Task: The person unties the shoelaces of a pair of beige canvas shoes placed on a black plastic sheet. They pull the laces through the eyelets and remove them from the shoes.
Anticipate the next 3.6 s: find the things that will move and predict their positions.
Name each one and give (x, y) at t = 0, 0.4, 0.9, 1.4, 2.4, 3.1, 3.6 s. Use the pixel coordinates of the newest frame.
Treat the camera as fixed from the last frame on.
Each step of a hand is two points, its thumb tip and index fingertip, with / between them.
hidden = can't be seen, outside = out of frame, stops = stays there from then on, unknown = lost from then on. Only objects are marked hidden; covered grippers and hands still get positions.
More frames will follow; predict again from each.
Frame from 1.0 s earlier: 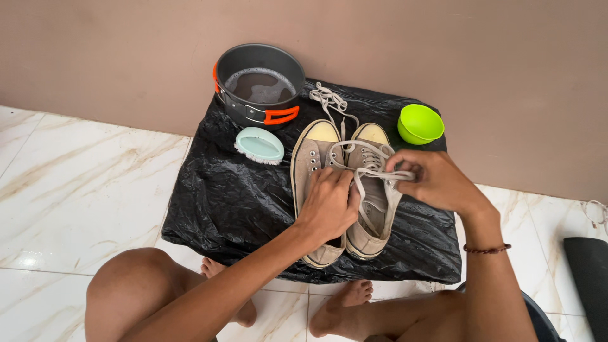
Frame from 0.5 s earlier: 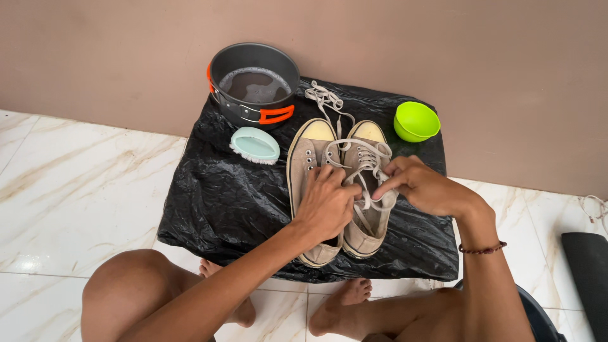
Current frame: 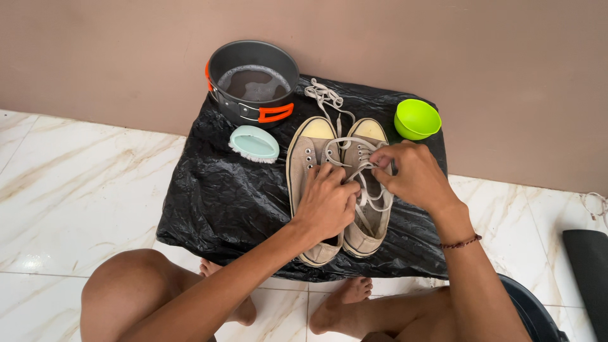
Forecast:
off-white shoelace: (368, 166) (367, 167) (366, 165) (369, 157) (368, 155) (370, 147) (363, 157)
right hand: (375, 174)/(372, 164) (377, 174)/(376, 168) (370, 169)/(371, 161) (411, 130)/(395, 143) (391, 144)/(405, 132) (413, 99)/(404, 108) (382, 175)/(378, 167)

